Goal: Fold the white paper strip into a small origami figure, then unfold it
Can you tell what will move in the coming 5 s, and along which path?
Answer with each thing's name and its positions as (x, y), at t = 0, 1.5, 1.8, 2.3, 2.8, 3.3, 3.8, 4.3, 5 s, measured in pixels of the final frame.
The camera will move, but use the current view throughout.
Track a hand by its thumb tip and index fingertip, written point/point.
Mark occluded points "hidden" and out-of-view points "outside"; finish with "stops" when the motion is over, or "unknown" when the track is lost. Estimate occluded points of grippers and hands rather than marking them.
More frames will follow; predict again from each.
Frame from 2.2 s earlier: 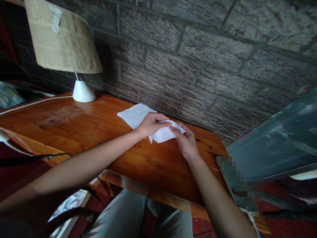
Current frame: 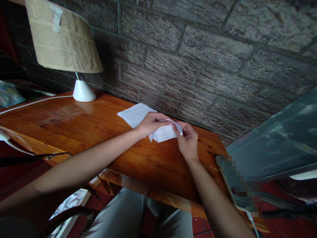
right hand: (173, 125)/(174, 123) (172, 133)/(171, 122) (175, 127)/(175, 124) (174, 126)/(175, 124) (176, 125)/(176, 123) (174, 126)/(175, 123) (172, 129)/(173, 123) (177, 128)/(176, 124) (177, 133)/(175, 119)

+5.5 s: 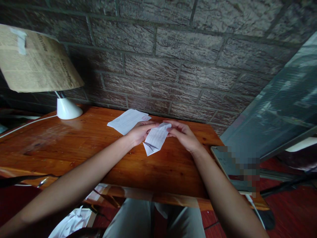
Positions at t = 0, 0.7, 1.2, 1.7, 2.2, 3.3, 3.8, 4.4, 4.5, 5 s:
folded white lined paper: (157, 138) (163, 138) (165, 135) (159, 133) (158, 133) stops
right hand: (167, 129)/(162, 123) (167, 129)/(164, 123) (165, 128)/(163, 122) (170, 124)/(169, 121) (165, 129)/(164, 126) (163, 129)/(163, 129) stops

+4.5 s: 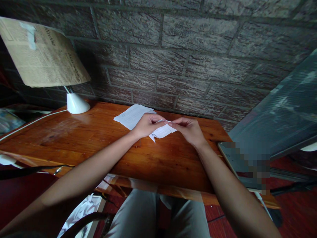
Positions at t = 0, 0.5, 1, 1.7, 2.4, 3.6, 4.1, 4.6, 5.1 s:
right hand: (170, 124)/(170, 124) (170, 124)/(172, 124) (172, 123)/(171, 121) (177, 116)/(173, 119) (172, 121)/(170, 121) (166, 129)/(164, 131) (166, 129)/(166, 132) (168, 127)/(166, 127) (170, 125)/(170, 127)

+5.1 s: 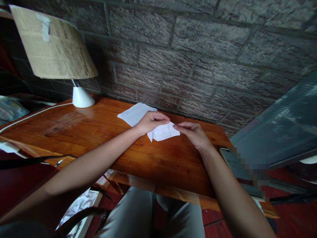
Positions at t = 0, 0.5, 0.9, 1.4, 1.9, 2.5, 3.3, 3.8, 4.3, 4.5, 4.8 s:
folded white lined paper: (164, 132) (166, 135) (165, 135) (166, 133) (166, 132) (168, 132) (170, 131) (172, 132) (170, 136) (170, 134) (168, 131)
right hand: (174, 126)/(173, 128) (173, 128)/(173, 130) (174, 126)/(172, 128) (176, 122)/(174, 127) (177, 123)/(174, 125) (180, 121)/(179, 119) (180, 121)/(177, 118) (179, 122)/(179, 118) (176, 124)/(176, 122) (174, 125)/(174, 122) (176, 123)/(172, 120)

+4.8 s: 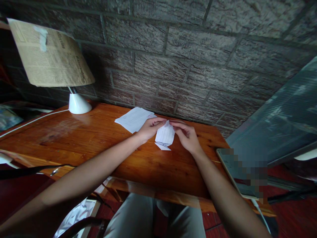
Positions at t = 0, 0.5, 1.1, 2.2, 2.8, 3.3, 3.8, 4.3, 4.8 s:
folded white lined paper: (165, 135) (166, 135) (166, 139) (171, 137) (173, 138) (173, 131) (174, 124) stops
left hand: (168, 122)/(169, 122) (169, 123)/(170, 123) (171, 127)/(170, 127) (169, 127)/(168, 124) (171, 130)/(169, 127) (170, 125)/(165, 125) (171, 124)/(166, 124) (168, 124)/(167, 121) (168, 124)/(166, 121)
right hand: (172, 126)/(168, 124) (172, 126)/(172, 124) (170, 130)/(171, 128) (172, 127)/(171, 126) (172, 129)/(172, 125) (177, 123)/(177, 122) (167, 128)/(167, 127) stops

